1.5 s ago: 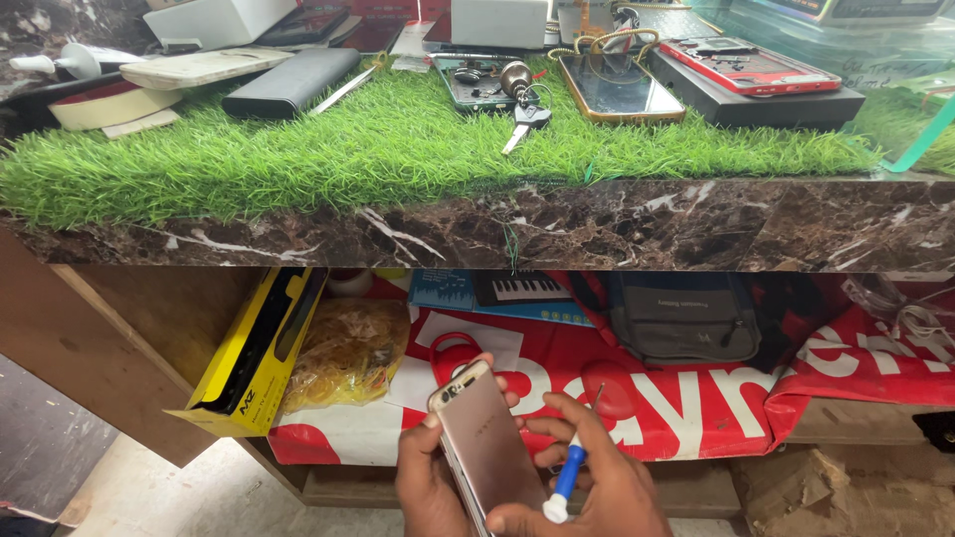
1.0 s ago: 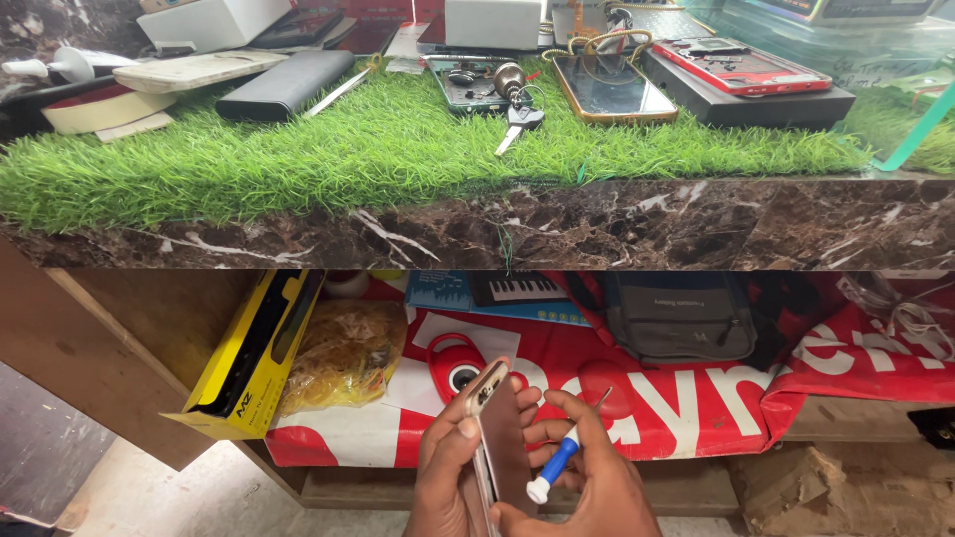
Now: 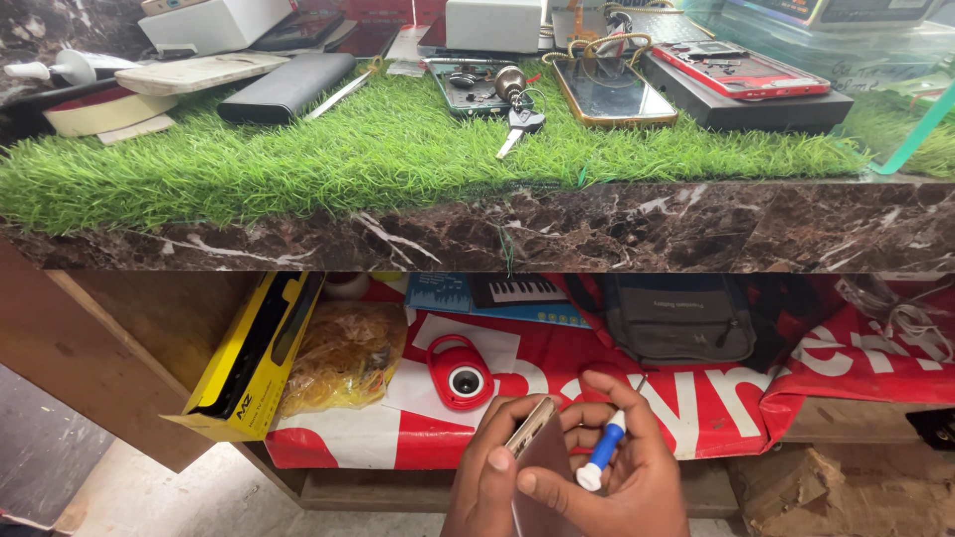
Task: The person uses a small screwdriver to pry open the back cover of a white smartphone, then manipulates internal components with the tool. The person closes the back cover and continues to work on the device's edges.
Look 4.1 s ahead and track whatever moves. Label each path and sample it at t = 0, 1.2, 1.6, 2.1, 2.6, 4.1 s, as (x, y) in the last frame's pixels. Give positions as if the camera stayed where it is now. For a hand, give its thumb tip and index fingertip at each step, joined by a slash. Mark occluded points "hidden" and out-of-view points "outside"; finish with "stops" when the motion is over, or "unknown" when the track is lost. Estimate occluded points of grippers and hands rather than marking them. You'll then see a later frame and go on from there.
white smartphone with rose-gold back cover: (540, 470) (545, 480) (551, 482) (564, 487) stops
small blue and white screwdriver: (606, 445) (605, 459) (614, 464) (628, 438) (645, 449) (640, 448)
left hand: (499, 445)/(550, 407) (510, 474)/(563, 417) (527, 503)/(568, 418) (557, 518)/(570, 419) (582, 490)/(578, 431) (576, 489)/(577, 433)
right hand: (534, 475)/(583, 377) (563, 467)/(580, 427) (571, 476)/(588, 433) (600, 432)/(602, 415) (603, 441)/(614, 431) (600, 458)/(614, 428)

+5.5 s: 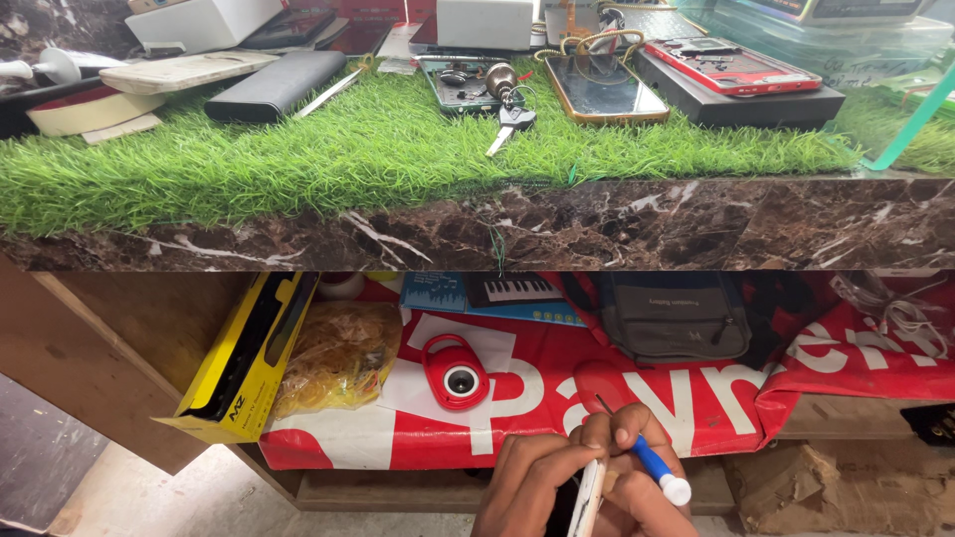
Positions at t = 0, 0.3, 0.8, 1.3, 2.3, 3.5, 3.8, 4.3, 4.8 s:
white smartphone with rose-gold back cover: (586, 500) (586, 501) (553, 481) (490, 456) (498, 467) (506, 434) (501, 437) (495, 446) (495, 442)
small blue and white screwdriver: (651, 459) (652, 462) (632, 441) (575, 453) (568, 472) (783, 446) (865, 502) hidden hidden
left hand: (589, 496)/(586, 449) (589, 497)/(587, 449) (524, 506)/(558, 425) (410, 413)/(481, 381) (431, 406)/(484, 406) (447, 376)/(493, 372) (439, 391)/(492, 383) stops
right hand: (615, 481)/(623, 441) (612, 477)/(624, 442) (586, 448)/(600, 421) (533, 503)/(547, 403) (532, 480)/(545, 432) (725, 378)/(679, 327) outside/(831, 382) outside/(936, 332) outside

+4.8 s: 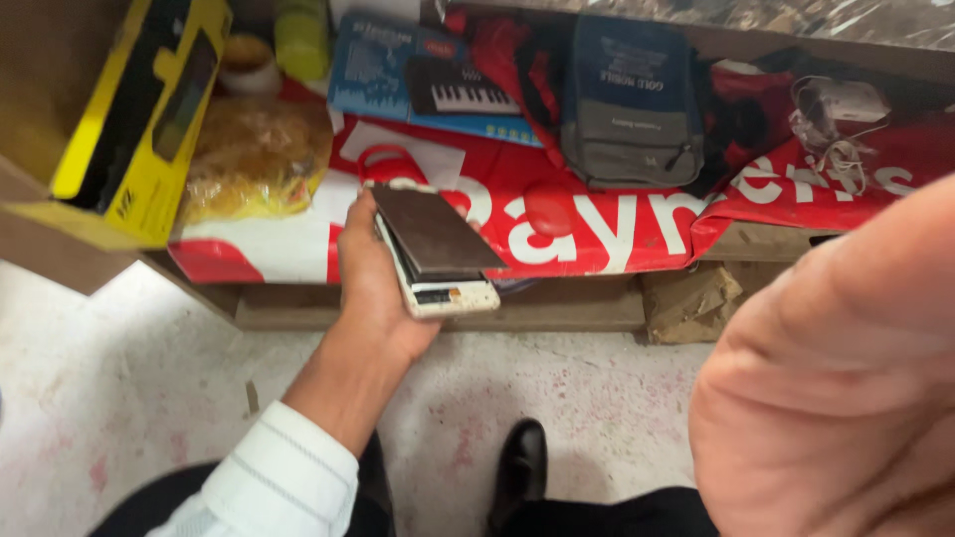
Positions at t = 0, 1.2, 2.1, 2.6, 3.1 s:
small blue and white screwdriver: hidden hidden hidden (678, 222) (617, 231)
left hand: (372, 192)/(431, 190) (363, 198)/(433, 198) (372, 192)/(439, 194) (372, 187)/(438, 189) (389, 169)/(469, 184)
right hand: outside (952, 315)/(947, 129) (916, 249)/(900, 100) (650, 179)/(617, 112) (580, 184)/(562, 162)

